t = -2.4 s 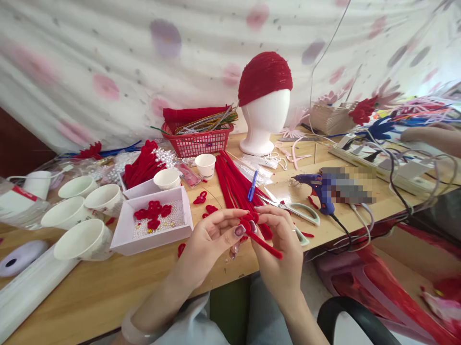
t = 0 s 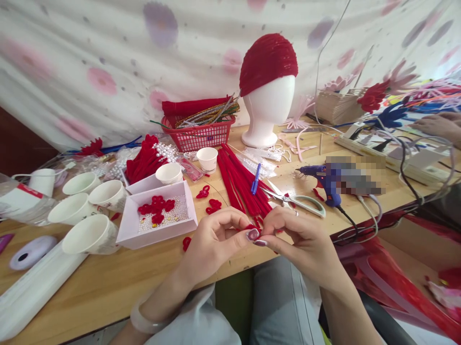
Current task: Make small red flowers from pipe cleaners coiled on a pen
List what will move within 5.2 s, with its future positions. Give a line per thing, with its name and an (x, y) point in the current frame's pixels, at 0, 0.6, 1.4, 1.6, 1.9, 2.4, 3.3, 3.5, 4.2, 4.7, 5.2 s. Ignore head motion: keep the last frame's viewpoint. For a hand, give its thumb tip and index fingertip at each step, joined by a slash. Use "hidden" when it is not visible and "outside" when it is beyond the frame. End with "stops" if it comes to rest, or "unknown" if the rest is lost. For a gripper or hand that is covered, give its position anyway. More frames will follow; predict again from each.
red pipe cleaner flower: (256, 231) (257, 236) (257, 238) (257, 238) (253, 233) (254, 241) (254, 244) (254, 247) (253, 241) (246, 236) (244, 229)
left hand: (261, 230)/(251, 236) (255, 233)/(255, 235) (262, 232)/(260, 234) (262, 230)/(262, 235) (252, 228)/(257, 230) (257, 238)/(256, 236) (255, 234)/(258, 248) (254, 238)/(258, 249) (255, 230)/(251, 246) (246, 226)/(248, 238) (248, 219)/(241, 229)
right hand: (256, 236)/(265, 243) (260, 244)/(265, 255) (256, 241)/(261, 231) (254, 240)/(253, 235) (255, 237)/(262, 245) (257, 241)/(264, 246) (258, 229)/(265, 250) (261, 229)/(267, 249) (254, 220)/(261, 259) (264, 221)/(274, 267) (255, 242)/(245, 259)

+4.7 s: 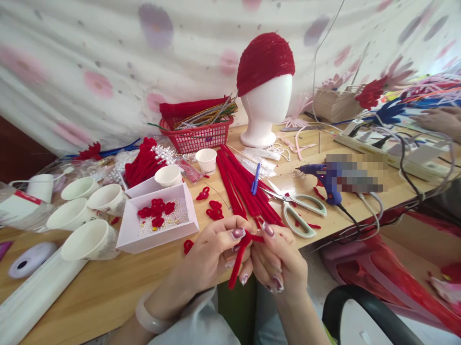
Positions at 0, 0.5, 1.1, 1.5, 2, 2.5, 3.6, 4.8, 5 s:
red pipe cleaner flower: (246, 239) (244, 231) (251, 232) (253, 235) (253, 233) (255, 232) (251, 219) (253, 213) (250, 215)
left hand: (246, 228)/(248, 241) (248, 221)/(241, 231) (254, 227)/(249, 240) (254, 230)/(251, 242) (259, 234)/(254, 240) (258, 236)/(254, 232) (242, 221)/(246, 206) (245, 213)/(249, 204) (241, 212)/(239, 205)
right hand: (264, 222)/(276, 269) (256, 245)/(246, 262) (265, 242)/(246, 244) (258, 244)/(264, 265) (268, 248)/(270, 266) (258, 242)/(267, 260) (254, 224)/(246, 212) (255, 211)/(241, 205) (254, 218)/(238, 204)

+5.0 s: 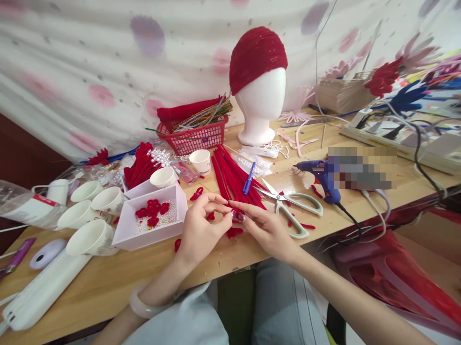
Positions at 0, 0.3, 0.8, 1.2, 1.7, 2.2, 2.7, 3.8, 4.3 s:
red pipe cleaner flower: (236, 215) (243, 215) (243, 210) (248, 204) (243, 206) (242, 207) (244, 209) (253, 213) (253, 211)
left hand: (227, 212)/(225, 205) (237, 214)/(239, 214) (235, 205)/(235, 217) (242, 199)/(241, 207) (238, 210)/(242, 210) (234, 208)/(238, 208) (238, 211)/(243, 215) (250, 214)/(245, 230) (252, 208)/(246, 228)
right hand: (240, 218)/(225, 203) (241, 215)/(227, 203) (247, 217)/(235, 195) (250, 209)/(237, 193) (244, 217)/(234, 198) (245, 217)/(234, 204) (248, 208)/(236, 210) (258, 203)/(253, 215) (254, 205)/(251, 212)

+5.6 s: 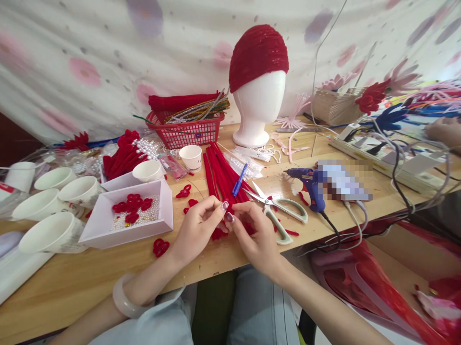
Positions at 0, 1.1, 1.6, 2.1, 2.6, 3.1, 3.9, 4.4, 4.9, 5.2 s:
red pipe cleaner flower: (228, 213) (234, 208) (236, 211) (238, 212) (237, 213) (237, 214) (231, 219) (232, 221) (233, 216) (234, 217)
left hand: (229, 204)/(225, 218) (230, 214)/(239, 205) (229, 215)/(241, 212) (231, 217)/(241, 213) (229, 215)/(239, 209) (231, 216)/(241, 209) (233, 213)/(228, 223) (229, 213)/(233, 221) (230, 206)/(232, 216) (235, 206)/(237, 208)
right hand: (232, 216)/(231, 212) (244, 215)/(241, 224) (244, 217)/(245, 230) (244, 219)/(244, 232) (245, 216)/(245, 232) (248, 216)/(247, 232) (239, 223)/(238, 231) (237, 222)/(240, 239) (241, 207)/(241, 234) (238, 207)/(248, 228)

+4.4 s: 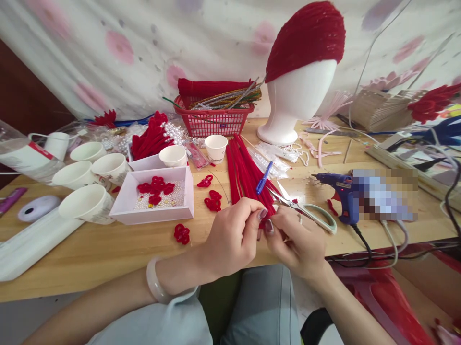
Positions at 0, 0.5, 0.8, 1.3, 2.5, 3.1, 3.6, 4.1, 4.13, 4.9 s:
red pipe cleaner flower: (263, 220) (265, 216) (268, 217) (272, 203) (270, 215) (274, 222) (275, 228) (271, 229) (272, 226) (275, 229)
left hand: (262, 212)/(264, 221) (265, 205)/(264, 215) (273, 206)/(271, 209) (268, 205)/(269, 214) (267, 223)/(257, 237) (263, 227)/(257, 236) (259, 230)/(254, 249) (264, 220)/(249, 237) (266, 219)/(252, 236) (276, 230)/(259, 234)
right hand: (267, 222)/(269, 241) (276, 208)/(270, 235) (275, 208)/(280, 231) (275, 208)/(278, 224) (268, 218)/(270, 233) (273, 210)/(282, 242) (278, 216)/(285, 245) (269, 231)/(276, 252) (271, 228)/(276, 249) (274, 213)/(283, 247)

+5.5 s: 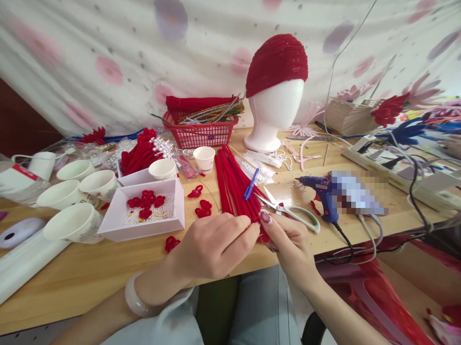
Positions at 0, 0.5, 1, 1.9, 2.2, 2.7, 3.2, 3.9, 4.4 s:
red pipe cleaner flower: (263, 233) (266, 241) (267, 252) (258, 227) (247, 223) (254, 221) (254, 230) (258, 223) (255, 228)
left hand: (247, 239)/(264, 232) (251, 252)/(261, 246) (252, 252)/(261, 259) (255, 223)/(247, 232) (246, 213)/(245, 221) (249, 211)/(243, 224) (254, 218)/(249, 232) (255, 215)/(254, 228) (255, 218)/(252, 236)
right hand: (261, 213)/(274, 249) (261, 220)/(273, 257) (254, 229)/(272, 257) (256, 224)/(257, 242) (251, 217)/(260, 240) (260, 206)/(265, 235) (256, 216)/(271, 241) (265, 211)/(266, 239) (260, 219)/(262, 240)

